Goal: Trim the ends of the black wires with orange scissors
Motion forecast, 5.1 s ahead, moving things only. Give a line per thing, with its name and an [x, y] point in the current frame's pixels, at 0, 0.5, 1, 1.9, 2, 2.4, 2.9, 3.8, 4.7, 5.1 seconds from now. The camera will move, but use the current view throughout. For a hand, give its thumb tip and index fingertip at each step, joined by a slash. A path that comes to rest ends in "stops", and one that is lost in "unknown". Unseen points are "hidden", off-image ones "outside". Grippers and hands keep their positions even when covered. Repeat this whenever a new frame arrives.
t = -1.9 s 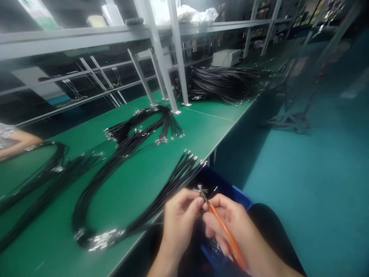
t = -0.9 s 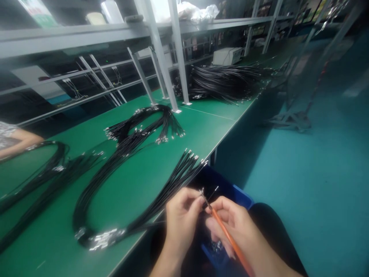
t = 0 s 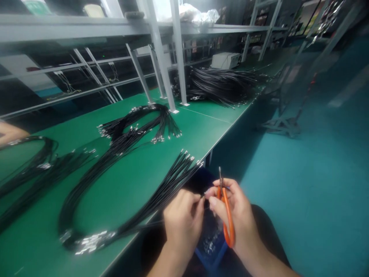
orange-handled scissors: [226, 208] [231, 219] [229, 217] [210, 227] [214, 218] [233, 199] [231, 199] [222, 206] [224, 202] [220, 202]
black wire with stripped ends: hidden hidden hidden hidden [167, 194] [208, 190] [209, 196] [201, 198] [199, 196] [197, 197]
left hand: [200, 200]/[201, 204] [197, 197]/[196, 203] [198, 201]/[194, 207] [174, 195]/[177, 197] [173, 193]/[176, 197] [205, 193]/[208, 193] [207, 200]/[210, 204] [201, 193]/[201, 200] [201, 203]/[200, 208] [201, 202]/[197, 208]
right hand: [208, 195]/[216, 184] [208, 212]/[213, 197] [211, 221]/[205, 214] [206, 218]/[205, 214] [209, 209]/[209, 204] [216, 189]/[222, 179] [213, 187]/[222, 177] [204, 195]/[210, 185] [206, 188]/[213, 178] [203, 191]/[213, 180]

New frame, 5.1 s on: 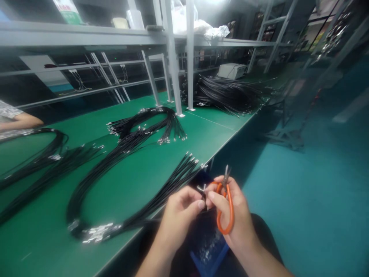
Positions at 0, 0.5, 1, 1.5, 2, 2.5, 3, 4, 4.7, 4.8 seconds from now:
orange-handled scissors: [225, 202] [221, 207] [218, 206] [220, 206] [221, 202] [214, 203] [219, 226] [222, 228] [233, 225] [238, 219]
black wire with stripped ends: [204, 195] [202, 195] [201, 191] [202, 192] [201, 191] [201, 191] [199, 192] [201, 193] [203, 194] [215, 204]
left hand: [207, 201]/[202, 206] [205, 201]/[199, 206] [192, 194]/[198, 187] [202, 196]/[203, 202] [201, 195]/[201, 202] [202, 196]/[202, 201] [199, 196]/[201, 198] [200, 196]/[203, 199] [204, 198]/[207, 199] [212, 209]/[214, 213]
right hand: [210, 190]/[219, 181] [207, 192]/[213, 185] [208, 194]/[212, 186] [211, 192]/[217, 184] [208, 186]/[216, 179] [209, 194]/[209, 186] [199, 221]/[201, 214] [202, 218]/[205, 216] [214, 212]/[217, 209] [219, 205]/[223, 199]

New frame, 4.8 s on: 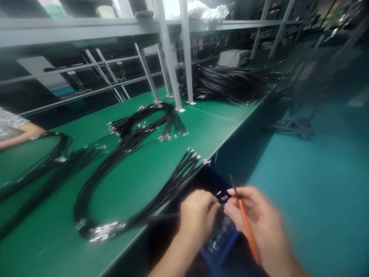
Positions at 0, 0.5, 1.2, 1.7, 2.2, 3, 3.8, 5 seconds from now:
orange-handled scissors: [244, 219] [221, 214] [239, 199] [238, 198] [228, 204] [228, 200] [228, 197] [224, 227]
black wire with stripped ends: hidden [171, 190] [215, 193] [215, 195] [212, 194] [206, 191] [205, 191] [197, 189]
left hand: [216, 206]/[218, 210] [179, 190]/[181, 192] [215, 196]/[214, 200] [215, 198]/[216, 203] [212, 193]/[209, 197] [198, 191]/[201, 184] [207, 196]/[206, 202] [197, 192]/[198, 191]
right hand: [223, 204]/[227, 197] [213, 197]/[215, 193] [219, 186]/[227, 176] [219, 185]/[226, 177] [209, 193]/[218, 184] [213, 190]/[218, 182] [207, 183]/[218, 176] [202, 224]/[205, 215]

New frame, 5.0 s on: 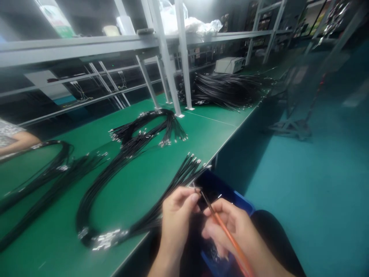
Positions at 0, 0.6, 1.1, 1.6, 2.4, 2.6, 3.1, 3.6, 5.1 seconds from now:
orange-handled scissors: [225, 229] [223, 222] [229, 228] [227, 225] [226, 198] [240, 192] [253, 200] [241, 200] [230, 201]
black wire with stripped ends: [198, 192] [203, 191] [203, 192] [205, 192] hidden hidden hidden hidden hidden
black wire with stripped ends: hidden hidden hidden hidden [179, 193] [179, 187] [220, 188] [219, 197] [208, 194]
left hand: [198, 195]/[199, 194] [206, 196]/[207, 200] [205, 195]/[206, 196] [205, 196]/[208, 198] [186, 193]/[189, 193] [186, 191]/[189, 191] [216, 192]/[218, 196] [216, 199]/[217, 204] [201, 194]/[203, 190]
right hand: [204, 226]/[206, 218] [203, 211]/[206, 210] [208, 220]/[212, 217] [206, 216]/[211, 217] [213, 185]/[218, 180] [224, 179]/[231, 172] [234, 184]/[238, 177] [224, 187]/[231, 178] [215, 192]/[220, 183]

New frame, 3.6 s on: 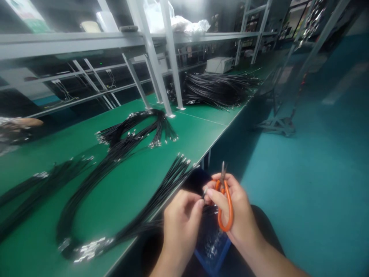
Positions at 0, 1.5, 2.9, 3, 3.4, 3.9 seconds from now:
orange-handled scissors: [224, 200] [214, 202] [207, 208] [206, 209] [215, 230] [211, 223]
black wire with stripped ends: [204, 198] [194, 196] [192, 196] [193, 197] [186, 193] [191, 195]
left hand: [201, 201]/[202, 205] [186, 196]/[188, 192] [196, 203]/[196, 210] [194, 202]/[195, 208] [188, 196]/[190, 196] [194, 199]/[196, 204]
right hand: [208, 189]/[216, 179] [200, 194]/[205, 184] [196, 198]/[198, 193] [199, 199]/[200, 192] [194, 226]/[196, 217] [190, 213]/[194, 215]

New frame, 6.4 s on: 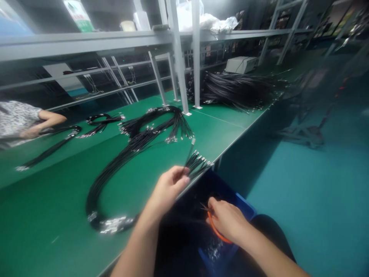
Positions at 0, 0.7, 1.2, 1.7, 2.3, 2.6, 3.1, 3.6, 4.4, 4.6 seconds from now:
orange-handled scissors: [213, 223] [248, 198] [245, 196] [245, 197] [233, 202] [238, 203] [237, 201] [237, 199] [241, 200] [235, 202]
black wire with stripped ends: [186, 169] [224, 194] [223, 196] [221, 196] [217, 193] [218, 195] [217, 195] [217, 190] [216, 193] [216, 193]
left hand: [190, 180]/[191, 174] [222, 198]/[222, 204] [221, 201]/[222, 207] [220, 203]/[220, 209] [220, 194]/[216, 195] [218, 192]/[216, 197] [215, 189]/[215, 196] [210, 193]/[215, 191] [219, 198]/[216, 205] [220, 199]/[216, 206]
right hand: [213, 216]/[212, 212] [232, 188]/[240, 177] [230, 184]/[237, 177] [227, 185]/[236, 178] [218, 192]/[227, 184] [222, 194]/[227, 184] [222, 193]/[226, 184] [223, 190]/[228, 182] [224, 188]/[232, 180] [220, 191]/[226, 184]

